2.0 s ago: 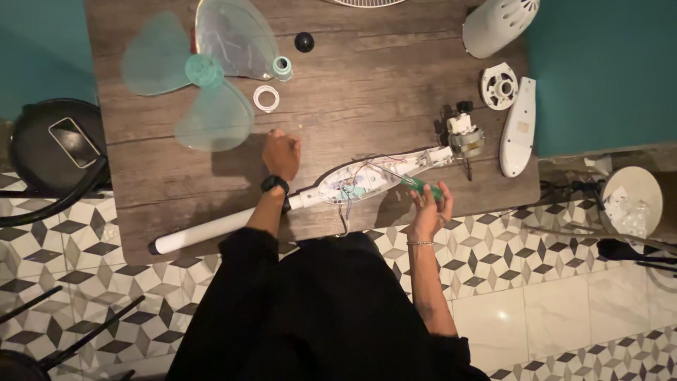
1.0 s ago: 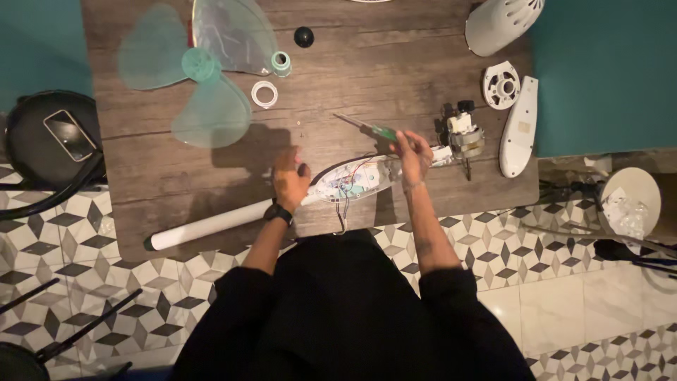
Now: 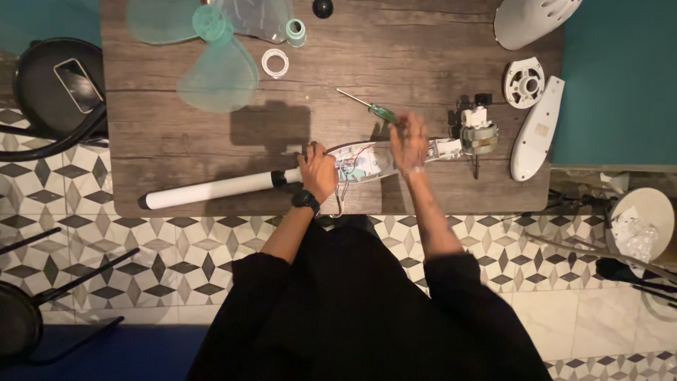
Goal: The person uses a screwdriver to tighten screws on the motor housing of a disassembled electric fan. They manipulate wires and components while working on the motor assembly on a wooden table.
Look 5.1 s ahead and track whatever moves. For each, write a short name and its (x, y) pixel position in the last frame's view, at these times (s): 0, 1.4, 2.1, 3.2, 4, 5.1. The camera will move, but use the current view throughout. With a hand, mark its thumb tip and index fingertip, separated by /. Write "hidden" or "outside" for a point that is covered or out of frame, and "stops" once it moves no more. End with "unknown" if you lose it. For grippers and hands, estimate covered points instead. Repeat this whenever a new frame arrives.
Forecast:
push-button switch block with wires: (347, 166) (359, 177) (402, 189) (433, 184) (425, 188) (422, 183)
left hand: (333, 171)/(332, 166) (350, 191)/(347, 182) (354, 186)/(350, 146) (425, 144)/(424, 142) (415, 182)/(422, 141) (391, 181)/(401, 150)
right hand: (392, 126)/(399, 117) (376, 178)/(378, 170) (425, 190)/(428, 185) (451, 180)/(453, 176) (435, 180)/(440, 175) (423, 185)/(430, 172)

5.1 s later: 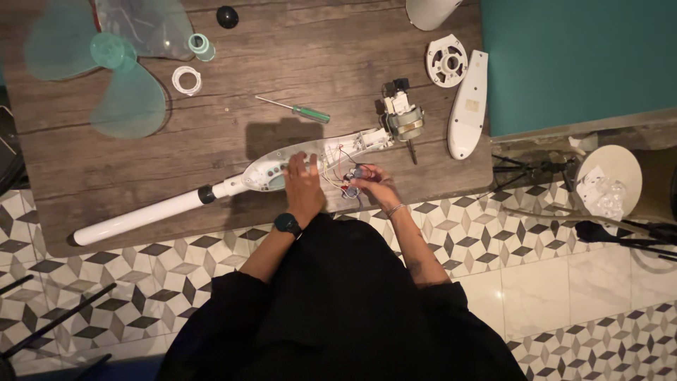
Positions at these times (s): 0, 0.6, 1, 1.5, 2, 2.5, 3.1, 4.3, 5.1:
push-button switch block with wires: (354, 180) (349, 183) (350, 129) (360, 106) (378, 101) (345, 109) (340, 110) (319, 114) (319, 114)
white power cord: (346, 212) (346, 212) (346, 212) (345, 195) (316, 160) (265, 151) (269, 151) (259, 175) (259, 175)
left hand: (313, 186)/(313, 153) (307, 184)/(292, 146) (304, 176)/(292, 135) (337, 202)/(331, 182) (300, 170)/(307, 166) (260, 148)/(260, 146) (261, 150)/(259, 143) (292, 158)/(272, 131) (393, 169)/(387, 145)
right hand: (356, 182)/(362, 168) (358, 178)/(360, 167) (365, 125)/(365, 113) (378, 101)/(379, 96) (391, 108)/(394, 104) (358, 118)/(363, 116) (347, 110)/(343, 115) (385, 174)/(398, 168) (406, 175)/(409, 172)

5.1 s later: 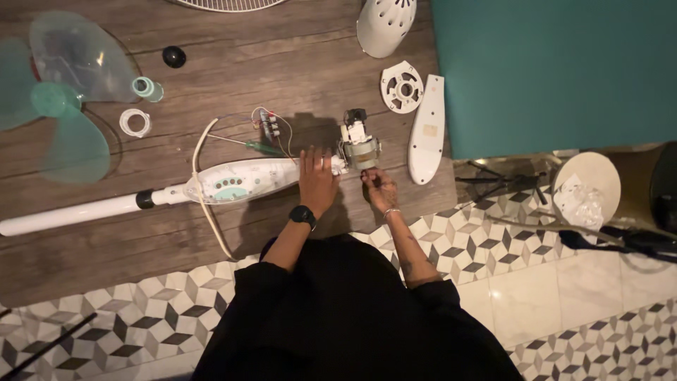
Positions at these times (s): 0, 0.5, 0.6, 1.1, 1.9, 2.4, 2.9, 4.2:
green-handled screwdriver: (249, 144) (249, 144) (249, 144) (249, 144) (249, 142) (246, 137) (249, 127) (380, 177)
left hand: (339, 175)/(329, 151) (337, 175)/(334, 155) (338, 175)/(332, 154) (303, 180)/(306, 155) (241, 142)/(247, 131) (236, 132)/(248, 129) (255, 134)/(261, 113) (323, 175)/(320, 154)
right hand: (364, 178)/(368, 175) (368, 182)/(371, 179) (367, 181)/(370, 179) (369, 175)/(373, 171) (351, 162)/(355, 159) (351, 167)/(355, 165) (353, 184)/(363, 170) (394, 179)/(402, 177)

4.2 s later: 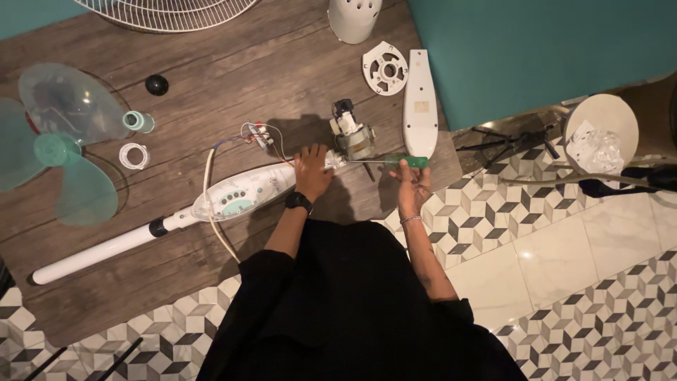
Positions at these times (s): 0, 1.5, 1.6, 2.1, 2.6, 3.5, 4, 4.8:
white fan stand with motor: (233, 197) (236, 192) (232, 191) (234, 207) stops
left hand: (332, 170)/(326, 150) (316, 178)/(320, 152) (315, 179)/(317, 149) (317, 187)/(318, 152) (316, 185)/(317, 151) (315, 186)/(317, 161) (315, 189)/(317, 165) (319, 185)/(320, 163)

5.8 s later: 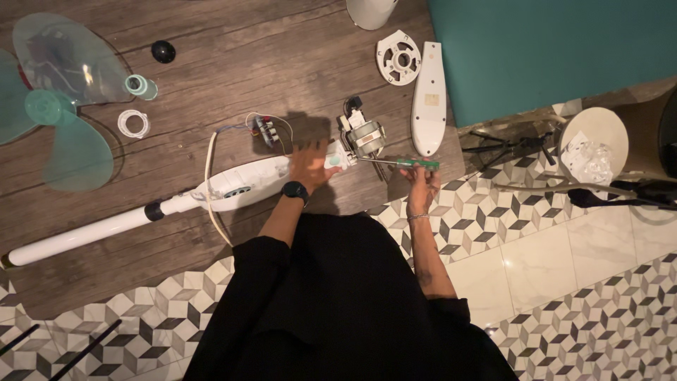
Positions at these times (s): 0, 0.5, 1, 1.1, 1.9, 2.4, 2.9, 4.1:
right hand: (419, 165)/(424, 158) (419, 163)/(423, 156) (424, 148)/(429, 145) (422, 149)/(428, 144) (423, 146)/(431, 134) (416, 151)/(423, 141) (429, 156)/(438, 145) (421, 153)/(426, 154)

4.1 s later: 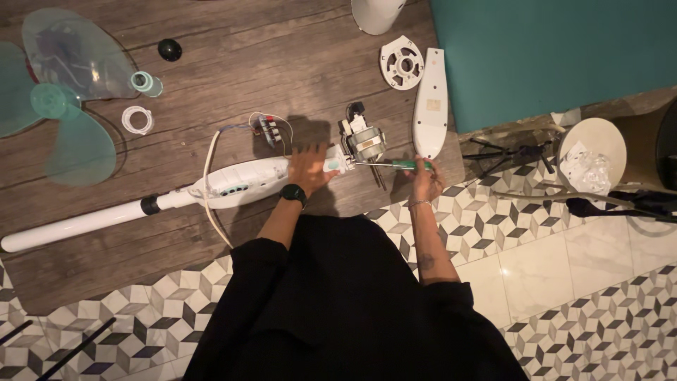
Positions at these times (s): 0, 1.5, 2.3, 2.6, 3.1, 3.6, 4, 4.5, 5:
left hand: (338, 173)/(324, 144) (339, 173)/(324, 141) (339, 173)/(324, 142) (338, 173)/(324, 144) (340, 179)/(325, 144) (348, 173)/(333, 151) (354, 172)/(334, 146) stops
right hand: (419, 157)/(424, 158) (424, 155)/(431, 151) (420, 156)/(434, 151) (418, 150)/(426, 142) (422, 152)/(435, 144) (420, 161)/(430, 157) (422, 162)/(431, 157) (422, 165)/(432, 161) (425, 167)/(435, 162)

